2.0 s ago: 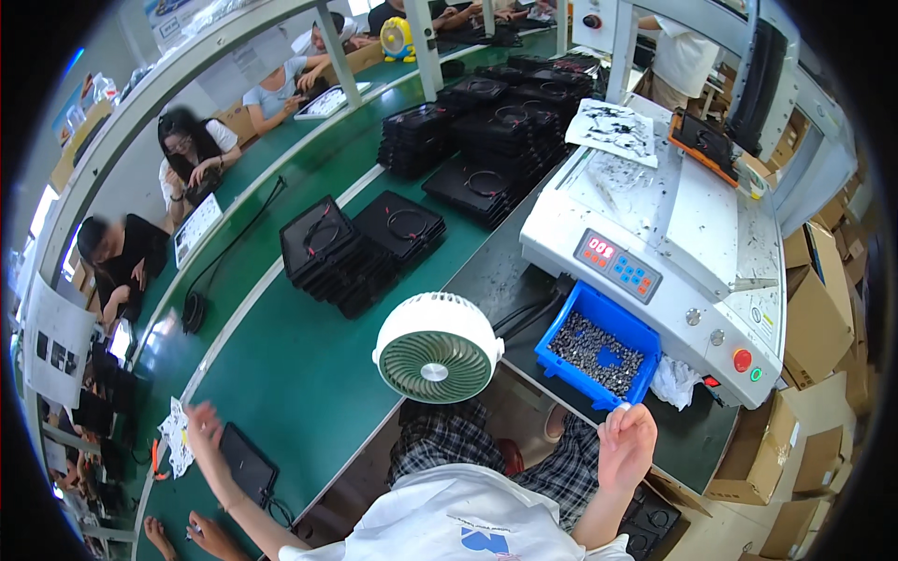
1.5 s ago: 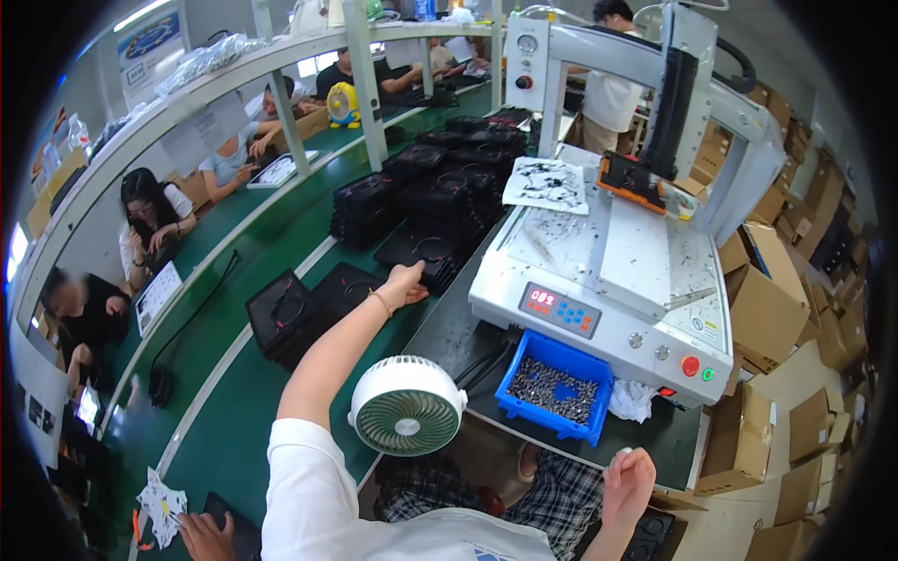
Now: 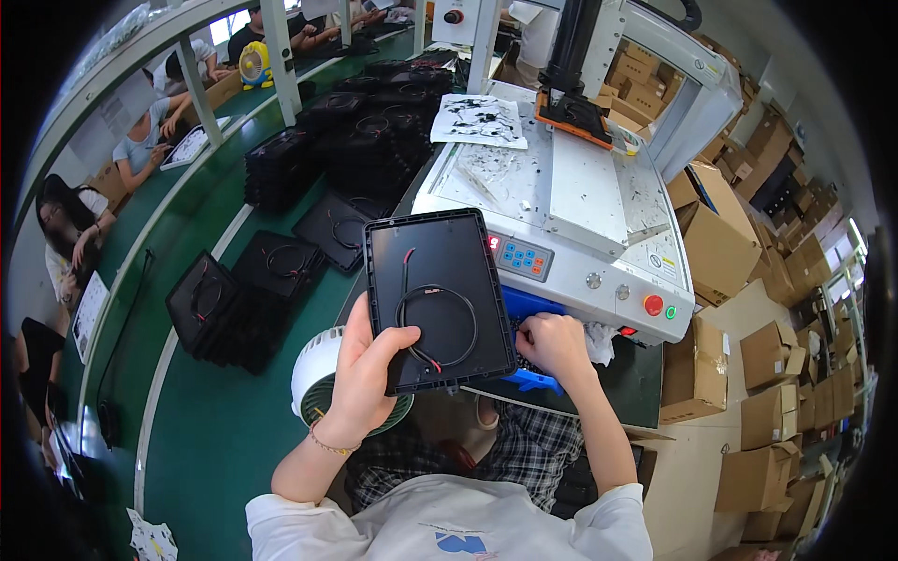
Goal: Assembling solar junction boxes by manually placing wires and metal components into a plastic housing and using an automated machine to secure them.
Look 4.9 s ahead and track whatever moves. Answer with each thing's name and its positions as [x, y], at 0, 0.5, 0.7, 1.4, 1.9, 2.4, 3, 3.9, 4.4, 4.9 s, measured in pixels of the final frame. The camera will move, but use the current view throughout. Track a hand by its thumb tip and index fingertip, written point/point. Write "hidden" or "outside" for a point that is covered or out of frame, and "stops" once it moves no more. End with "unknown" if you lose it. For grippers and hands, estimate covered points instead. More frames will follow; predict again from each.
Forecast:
black plastic housing with cable: [438, 299] [459, 323] [461, 325] [468, 331] [502, 345] [628, 337] [677, 350] [701, 289] [582, 157] [576, 163]
black plastic housing with cable: [574, 115] [574, 115] [574, 115] [574, 115] [574, 115] [574, 115] [583, 139] [584, 144] [463, 119] [461, 171]
left hand: [414, 327]/[405, 282] [455, 354]/[442, 311] [459, 356]/[444, 313] [470, 359]/[455, 323] [496, 389]/[504, 362] [501, 185]/[503, 208] [554, 125]/[532, 135] [616, 148]/[544, 102] [506, 122]/[416, 83] [497, 183]/[419, 110]
right hand: [524, 333]/[530, 334] [501, 407]/[502, 400] [491, 409]/[492, 401] [536, 352]/[533, 314] [507, 418]/[517, 323] [606, 408]/[650, 333] [652, 407]/[695, 350] [669, 336]/[738, 261] [536, 158]/[614, 132] [556, 139]/[610, 141]

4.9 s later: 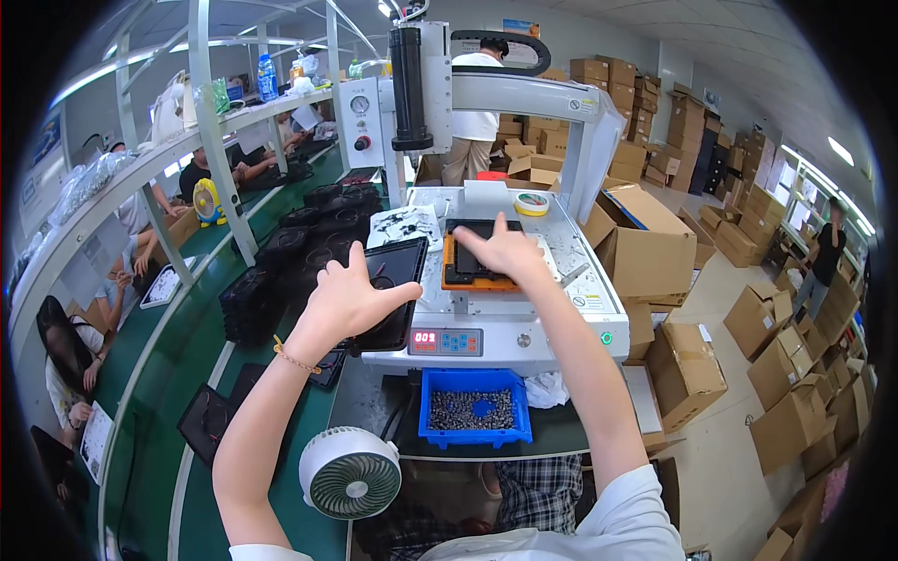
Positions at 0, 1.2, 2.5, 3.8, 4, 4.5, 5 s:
black plastic housing with cable: [484, 248] [479, 221] stops
black plastic housing with cable: [383, 293] [440, 379] [435, 396] [494, 469] [459, 435] [389, 420] [390, 433]
left hand: [415, 293]/[347, 247] [463, 394]/[408, 322] [458, 419]/[404, 337] [448, 447]/[522, 450] [406, 434]/[482, 421] [351, 449]/[407, 380] [338, 454]/[414, 389]
right hand: [462, 235]/[512, 215] [548, 270]/[544, 240] [519, 279]/[508, 277] [515, 450]/[518, 442] [539, 483]/[558, 473] [475, 492]/[473, 471] [459, 491]/[466, 495]

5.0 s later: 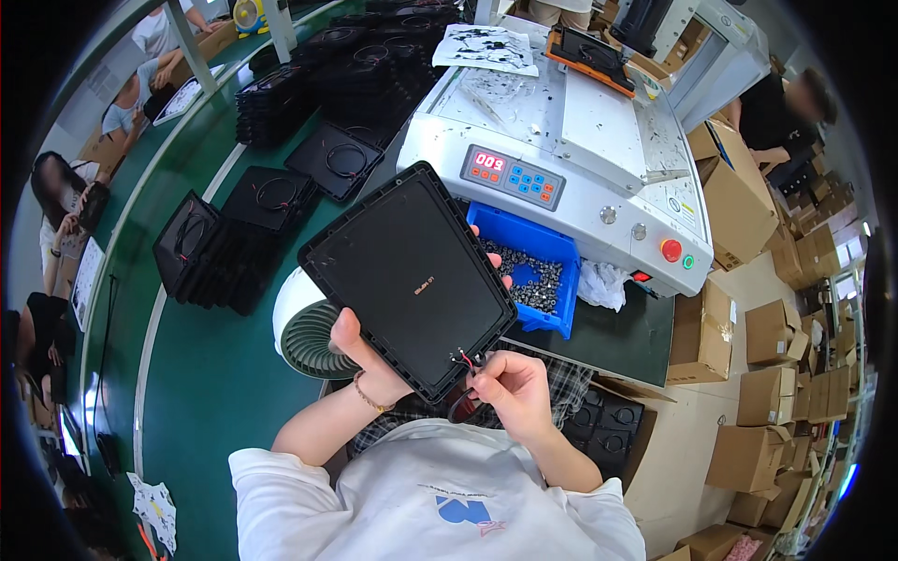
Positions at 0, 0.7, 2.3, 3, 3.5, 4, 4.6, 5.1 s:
black plastic housing with cable: [410, 280] [425, 298] [214, 521] hidden hidden hidden hidden hidden
black plastic housing with cable: [335, 158] [335, 158] [335, 158] [339, 151] [346, 144] [320, 169] [391, 193] [396, 204]
left hand: [325, 301]/[459, 226] [371, 328]/[467, 245] [169, 421]/[184, 412] [336, 168]/[336, 172] [316, 159]/[322, 156] [271, 223]/[284, 176] [365, 243]/[350, 185] [383, 251]/[361, 193]
right hand: [471, 380]/[477, 388] [479, 376]/[477, 363] [535, 367]/[509, 371] [553, 372]/[539, 375] [584, 329]/[582, 326] [535, 274]/[540, 273] [527, 268]/[534, 269] [530, 279]/[531, 276]

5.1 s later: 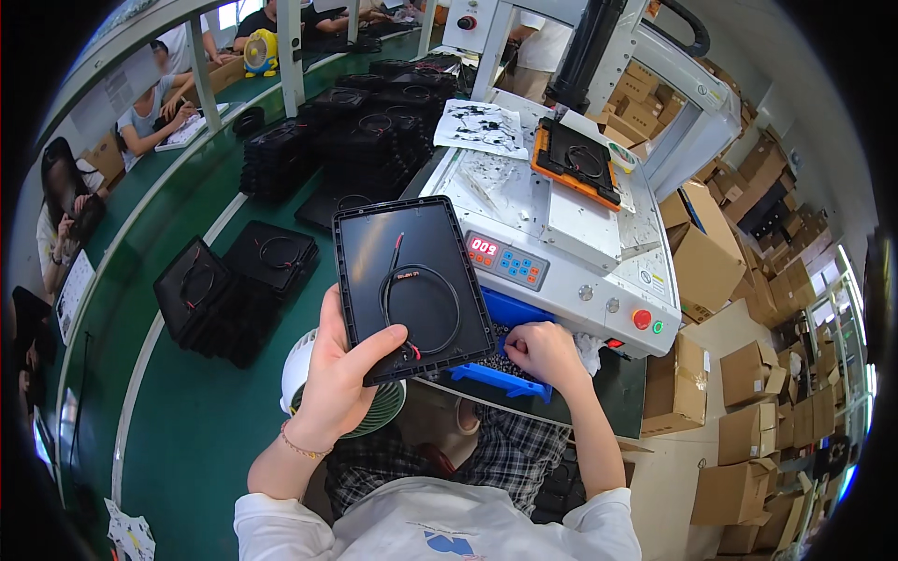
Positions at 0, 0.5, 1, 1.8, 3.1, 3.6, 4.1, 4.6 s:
black plastic housing with cable: [577, 158] [577, 158] [577, 158] [577, 158] [577, 158] [580, 182] [535, 125] [475, 157]
black plastic housing with cable: [413, 289] [430, 317] [440, 327] [448, 330] [679, 317] [728, 317] [651, 191] [602, 179]
small metal insert: hidden [500, 391] [487, 407] hidden hidden hidden hidden hidden
left hand: [398, 328]/[376, 272] [452, 364]/[414, 308] [465, 379]/[433, 320] [465, 375]/[436, 325] [520, 261]/[534, 229] [613, 203]/[553, 142] [575, 141]/[493, 82] [508, 179]/[427, 99]
right hand: [513, 349]/[514, 346] [507, 395]/[506, 385] [497, 409]/[492, 398] [501, 391]/[514, 321] [601, 384]/[656, 277] [671, 354]/[717, 296] [574, 205]/[638, 174] [536, 178]/[603, 168]

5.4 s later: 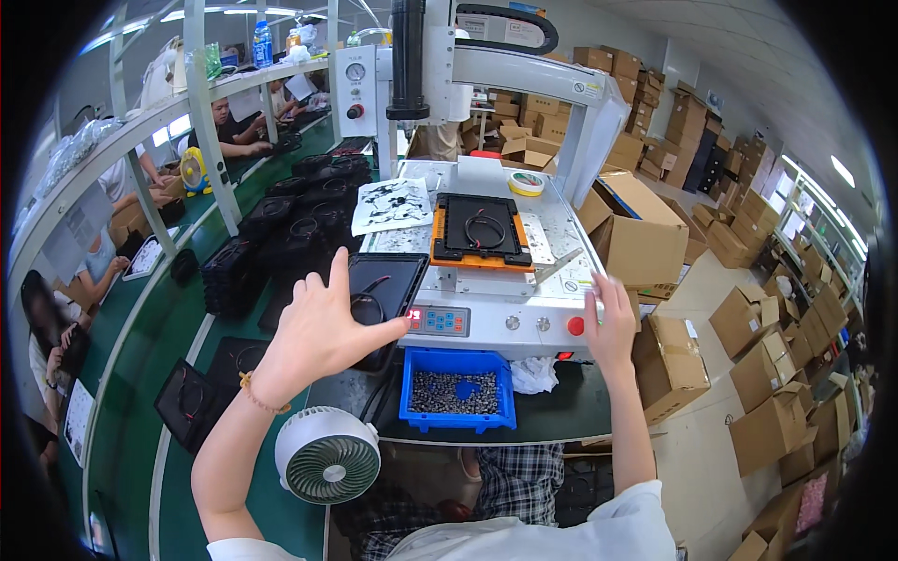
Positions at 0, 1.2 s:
black plastic housing with cable: [376, 306] [475, 424]
left hand: [406, 328]/[333, 254] [437, 376]/[437, 357]
right hand: [586, 293]/[595, 272] [551, 376]/[523, 361]

